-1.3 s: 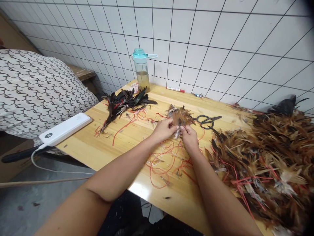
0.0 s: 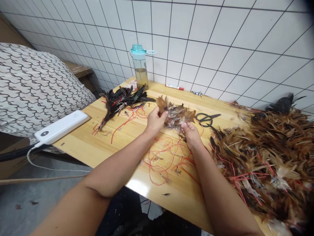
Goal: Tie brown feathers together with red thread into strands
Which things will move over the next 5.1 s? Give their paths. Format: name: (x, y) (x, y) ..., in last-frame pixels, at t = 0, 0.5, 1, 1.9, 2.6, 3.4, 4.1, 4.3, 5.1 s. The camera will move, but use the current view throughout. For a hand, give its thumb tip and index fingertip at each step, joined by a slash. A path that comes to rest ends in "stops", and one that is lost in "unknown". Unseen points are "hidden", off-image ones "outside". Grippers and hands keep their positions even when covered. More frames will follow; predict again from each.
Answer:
small bunch of brown feathers: (186, 118) (179, 118) (176, 122) (175, 122) (173, 120) (171, 118) (171, 122) (176, 124) (196, 118)
left hand: (168, 113)/(167, 113) (178, 126)/(175, 126) (178, 128)/(179, 126) (181, 127)/(178, 126) (181, 126)/(179, 127) (180, 124)/(176, 126) (180, 130)/(177, 130) (181, 129)/(177, 129) (179, 122)/(180, 122)
right hand: (182, 122)/(182, 127) (179, 125)/(179, 130) (180, 128)/(176, 128) (175, 128)/(175, 133) (179, 128)/(178, 134) (175, 127)/(175, 131) (174, 130)/(174, 134) (174, 129)/(174, 134) (186, 120)/(184, 126)

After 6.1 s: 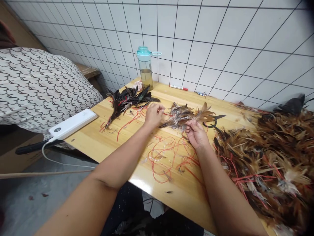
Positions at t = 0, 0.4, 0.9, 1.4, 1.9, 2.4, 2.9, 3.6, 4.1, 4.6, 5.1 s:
small bunch of brown feathers: (201, 117) (203, 117) (198, 116) (197, 116) (193, 117) (188, 116) (199, 114) (197, 115) (196, 115) (197, 115) (193, 115)
left hand: (163, 111)/(165, 110) (163, 113)/(164, 115) (153, 107)/(154, 105) (171, 106)/(175, 105) (180, 113)/(176, 113) (186, 122)/(183, 122) (170, 104)/(174, 102) (171, 108)/(172, 109) (178, 111)/(179, 111) (168, 110)/(171, 109) (169, 109)/(172, 106)
right hand: (192, 119)/(191, 123) (195, 119)/(194, 123) (192, 120)/(190, 125) (192, 119)/(189, 124) (189, 120)/(186, 123) (183, 123)/(182, 127) (191, 119)/(189, 123) (192, 119)/(189, 124) stops

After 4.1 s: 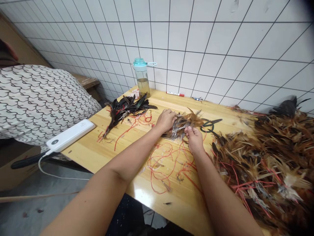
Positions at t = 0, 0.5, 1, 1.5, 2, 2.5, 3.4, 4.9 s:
small bunch of brown feathers: (192, 121) (193, 121) (190, 121) (189, 122) (187, 123) (193, 119) (182, 122) (188, 120)
left hand: (175, 117)/(176, 117) (165, 117)/(167, 115) (165, 116)/(168, 113) (178, 127)/(179, 128) (179, 129)/(181, 130) (163, 117)/(163, 120) (178, 129)/(176, 128) (173, 121)/(170, 120)
right hand: (188, 125)/(185, 130) (188, 125)/(185, 130) (186, 125)/(184, 131) (184, 126)/(183, 131) (182, 127)/(182, 133) (187, 125)/(185, 129) (179, 128)/(180, 134) (184, 126)/(182, 131)

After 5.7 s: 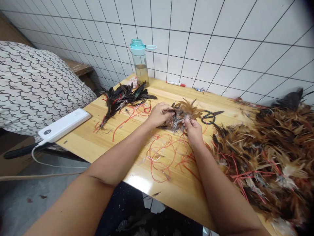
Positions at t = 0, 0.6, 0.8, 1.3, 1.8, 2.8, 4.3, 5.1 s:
left hand: (174, 114)/(174, 113) (178, 117)/(179, 117) (180, 118)/(180, 118) (178, 116)/(177, 111) (179, 118)/(180, 111) (167, 115)/(167, 116) (181, 114)/(177, 115) (182, 120)/(180, 115)
right hand: (185, 117)/(183, 123) (179, 121)/(181, 128) (179, 122)/(180, 126) (181, 119)/(181, 124) (179, 121)/(180, 125) (184, 118)/(183, 122) (181, 120)/(181, 123) (179, 121)/(180, 125)

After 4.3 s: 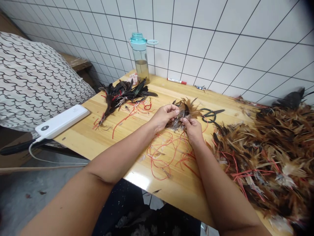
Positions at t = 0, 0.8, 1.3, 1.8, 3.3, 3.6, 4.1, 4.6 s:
left hand: (182, 112)/(178, 112) (183, 118)/(181, 113) (182, 121)/(182, 120) (163, 103)/(164, 102) (182, 116)/(179, 114) (183, 116)/(179, 114) (183, 114)/(180, 112) (182, 111)/(180, 112)
right hand: (182, 118)/(181, 121) (180, 119)/(181, 123) (179, 123)/(178, 127) (184, 117)/(182, 121) (182, 117)/(180, 122) (181, 117)/(181, 123) (183, 116)/(182, 120) (185, 116)/(183, 120)

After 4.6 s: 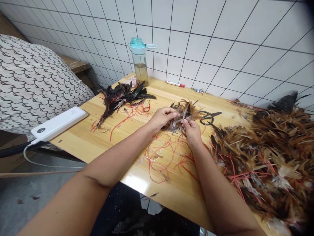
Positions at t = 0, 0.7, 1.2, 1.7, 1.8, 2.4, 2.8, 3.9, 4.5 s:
left hand: (180, 114)/(178, 115) (177, 117)/(178, 116) (179, 118)/(181, 115) (162, 109)/(164, 109) (165, 106)/(166, 108) (165, 102)/(166, 103) (164, 108)/(166, 109) (165, 106)/(168, 105) (169, 111)/(170, 112)

